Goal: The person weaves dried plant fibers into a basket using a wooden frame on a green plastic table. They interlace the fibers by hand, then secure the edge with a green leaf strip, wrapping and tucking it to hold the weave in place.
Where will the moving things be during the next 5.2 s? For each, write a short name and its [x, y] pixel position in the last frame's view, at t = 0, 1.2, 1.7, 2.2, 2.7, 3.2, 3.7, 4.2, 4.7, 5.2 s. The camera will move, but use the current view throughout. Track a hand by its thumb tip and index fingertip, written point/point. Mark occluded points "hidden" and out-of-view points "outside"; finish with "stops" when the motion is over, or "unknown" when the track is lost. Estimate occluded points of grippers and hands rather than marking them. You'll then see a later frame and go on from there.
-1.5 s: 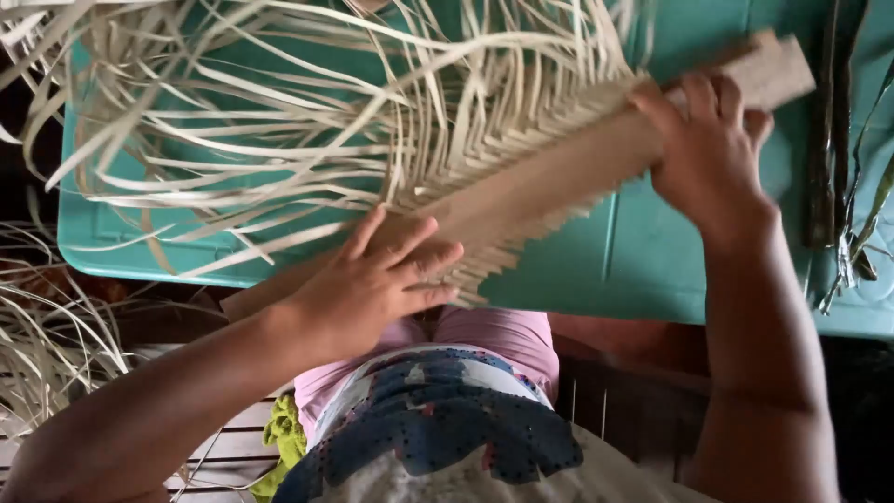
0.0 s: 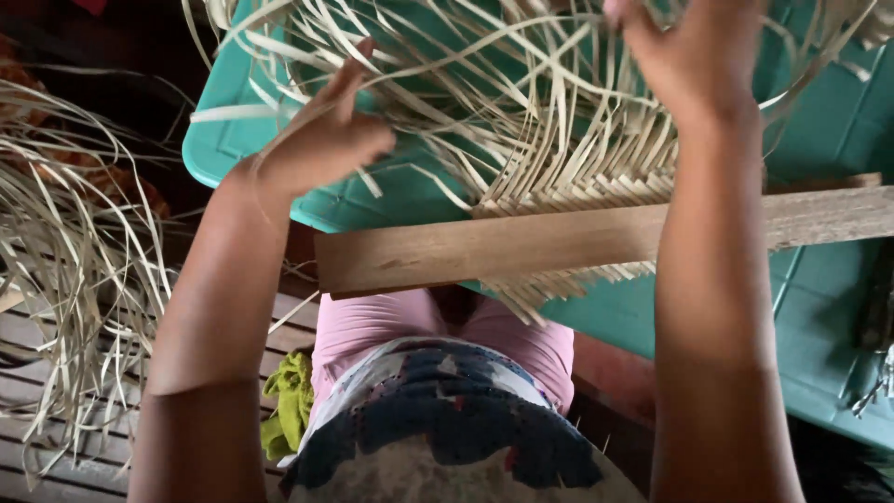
pale wooden slat: [615, 235] [602, 197] [583, 174] [562, 173] [540, 181] [528, 189] [547, 194] stops
orange-brown wooden slat: [824, 183] [391, 262] [361, 165] [318, 168] [320, 131] stops
woven fiber panel with loose strands: [587, 189] [647, 182] [630, 139] [598, 138] [598, 138] [568, 162] [583, 159] [585, 158] [580, 156] [575, 161]
left hand: [394, 134]/[372, 39] [521, 298]/[538, 233] [456, 193]/[493, 193] [439, 202]/[464, 165] [440, 234]/[470, 210] [470, 250]/[479, 232] [499, 258]/[492, 182] [508, 253]/[521, 226] [510, 231]/[517, 237] [518, 229]/[509, 175]
right hand: [607, 17]/outside [629, 269]/[645, 182] [614, 242]/[622, 155] [778, 155]/[777, 155] [691, 264]/[720, 185] [698, 251]/[707, 181] [705, 257]/[730, 173] [711, 246]/[732, 181] [712, 243]/[730, 182] [702, 253]/[723, 182]

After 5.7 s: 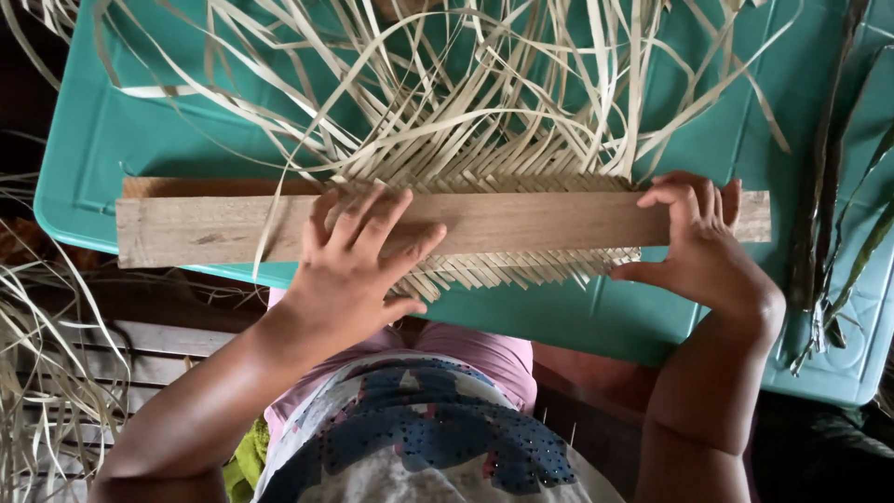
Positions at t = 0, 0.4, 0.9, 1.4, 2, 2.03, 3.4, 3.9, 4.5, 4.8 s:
pale wooden slat: [447, 221] [448, 221] [444, 215] [450, 210] [457, 205] [458, 204] [465, 204] [476, 165] [483, 312] [465, 322]
woven fiber panel with loose strands: [482, 183] [482, 183] [482, 183] [482, 183] [446, 172] [445, 171] [457, 175] [452, 233] [459, 250] [480, 223]
left hand: [426, 316]/[442, 226] [424, 303]/[446, 226] [419, 294]/[443, 223] [299, 253]/[296, 229] [354, 289]/[349, 302] [352, 288]/[344, 302] [335, 270]/[343, 269] [366, 294]/[341, 304] [433, 423]/[449, 424] [440, 277]/[456, 236]
right hand: [615, 280]/[646, 201] [616, 268]/[643, 204] [648, 265]/[668, 189] [656, 254]/[668, 187] [463, 262]/[444, 192] [463, 269]/[442, 193] [474, 252]/[453, 194] [494, 218]/[476, 165] [482, 356]/[462, 305] [452, 366]/[440, 318]

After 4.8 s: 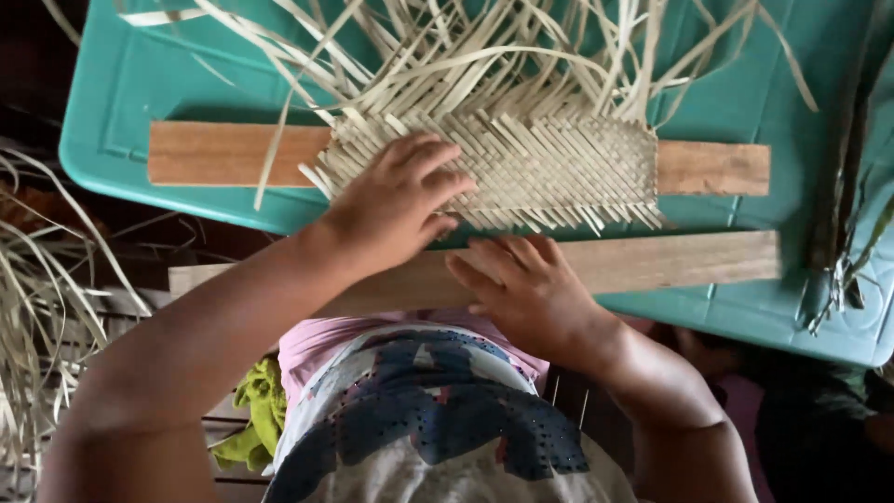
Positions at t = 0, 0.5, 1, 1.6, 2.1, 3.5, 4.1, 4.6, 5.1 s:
pale wooden slat: [475, 277] [477, 256] [477, 256] [477, 256] [477, 256] [477, 256] [477, 256] [479, 262] [517, 277]
orange-brown wooden slat: [230, 154] [230, 154] [230, 154] [230, 154] [238, 175] stops
left hand: [450, 225]/[466, 178] [441, 215]/[464, 169] [464, 202]/[469, 179] [472, 208]/[467, 179] [477, 204]/[487, 153] [449, 188]/[481, 133] [485, 209]/[510, 155] [471, 195]/[496, 166] [474, 187]/[491, 162]
right hand: [463, 310]/[451, 261] [541, 256]/[536, 242] [604, 213]/[609, 205] [584, 195]/[590, 154] [583, 194]/[580, 139] [582, 192]/[583, 130] [581, 199]/[586, 136] [570, 304]/[577, 239] [561, 312]/[582, 240]

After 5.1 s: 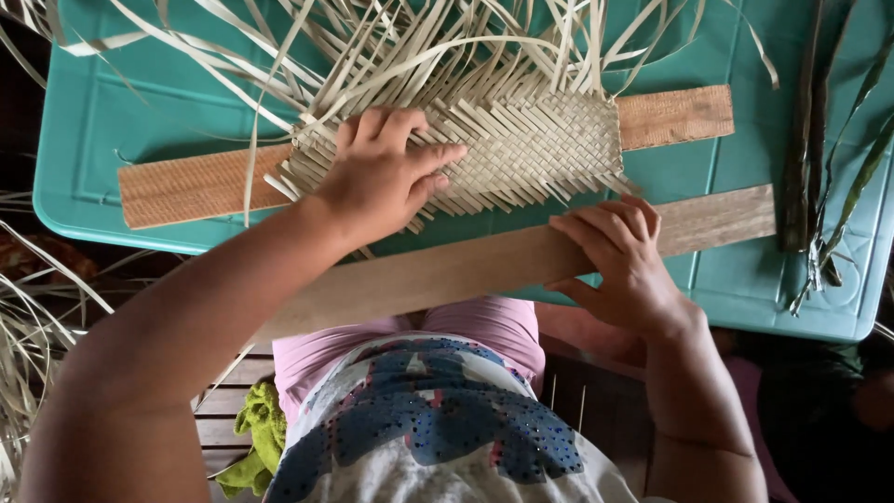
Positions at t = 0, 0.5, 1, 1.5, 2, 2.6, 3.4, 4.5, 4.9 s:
pale wooden slat: [496, 263] [446, 172] [433, 171] [438, 165] [441, 161] [435, 163] [437, 169] [445, 166] [457, 166]
orange-brown wooden slat: [196, 187] [196, 187] [196, 187] [196, 187] [196, 187] [196, 187] [196, 187] [688, 105] [194, 157]
woven fiber panel with loose strands: [468, 144] [449, 122] [444, 119] [455, 117] stops
left hand: [439, 177]/[453, 150] [404, 107]/[416, 100] [274, 148]/[254, 150] [271, 73]/[218, 32] [420, 215]/[412, 139] [416, 208]/[411, 132] [391, 226]/[364, 134] [434, 220]/[432, 131] [436, 210]/[445, 138]
right hand: [542, 291]/[552, 217] [540, 196]/[545, 123] [540, 195]/[542, 117] [540, 186]/[544, 109] [585, 185]/[597, 82] [612, 165]/[617, 101] [613, 175]/[621, 109] [534, 197]/[526, 125] [526, 195]/[509, 125]

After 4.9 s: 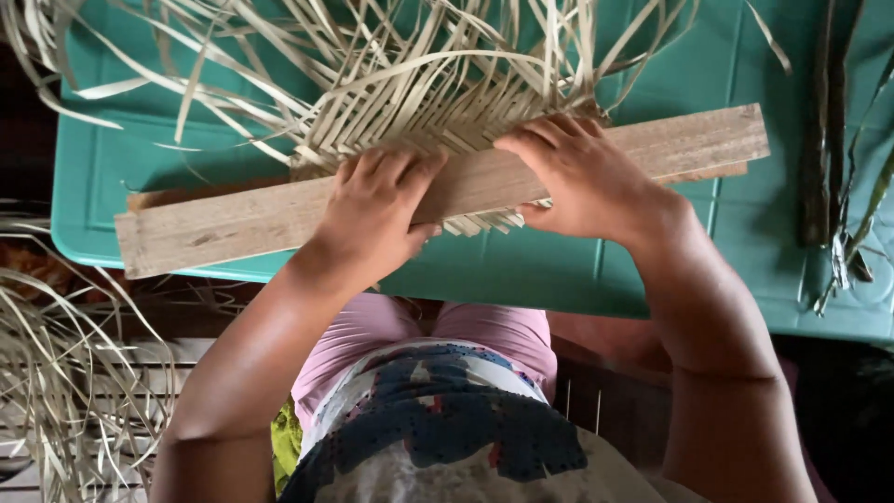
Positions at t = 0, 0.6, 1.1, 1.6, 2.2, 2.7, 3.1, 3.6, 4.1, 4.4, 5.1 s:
pale wooden slat: [454, 184] [444, 189] [465, 182] [436, 178] [475, 181] [478, 178] [436, 188] [437, 186] [404, 188] [409, 187] [419, 186]
orange-brown wooden slat: [196, 193] hidden hidden hidden hidden hidden hidden hidden hidden hidden [263, 162]
left hand: [433, 230]/[438, 160] [430, 228]/[435, 156] [473, 223]/[485, 144] [644, 199]/[660, 137] [637, 196]/[659, 111] [638, 193]/[669, 113] [589, 186]/[609, 165] [260, 256]/[228, 161] [242, 245]/[231, 171] [292, 247]/[270, 168] [292, 252]/[259, 160]
right hand: [523, 212]/[503, 144] [509, 216]/[492, 144] [544, 210]/[548, 124] [674, 194]/[686, 110] [745, 166]/[760, 95] [751, 159]/[742, 110] [676, 140]/[672, 114] [300, 249]/[288, 198] [292, 251]/[277, 204] [472, 232]/[464, 182] [623, 213]/[620, 162]

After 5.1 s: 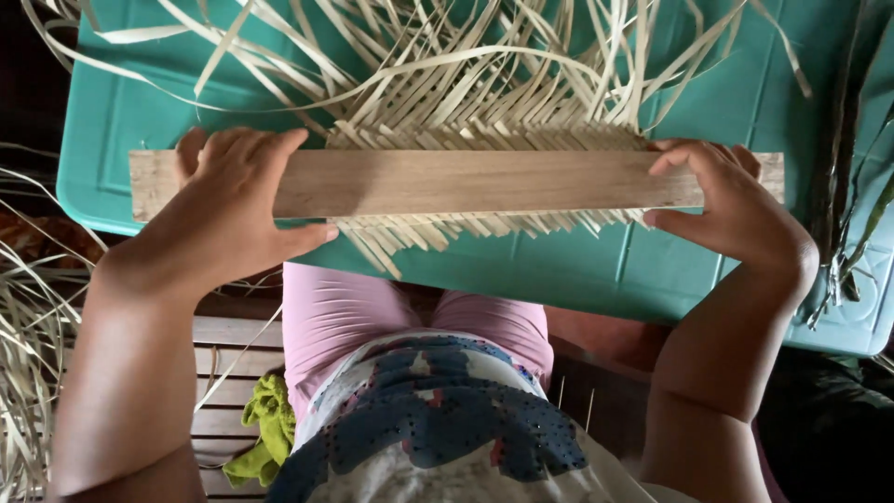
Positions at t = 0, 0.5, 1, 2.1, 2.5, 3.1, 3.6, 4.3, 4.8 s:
pale wooden slat: [461, 182] [474, 185] [467, 207] [460, 193] [471, 192] [462, 195] [465, 193] [468, 198] [457, 193]
left hand: [329, 237]/[300, 139] [350, 226]/[317, 146] [540, 224]/[545, 222] [576, 218]/[578, 221] [469, 253]/[495, 229] [439, 221]/[455, 229] [466, 215]/[467, 226] [465, 218]/[470, 229] [480, 219]/[475, 221]
right hand: [653, 226]/[656, 177] [657, 142]/[661, 133] [653, 210]/[660, 149] [676, 210]/[670, 142] [666, 217]/[667, 144] [663, 222]/[666, 150] [666, 212]/[667, 145] stops

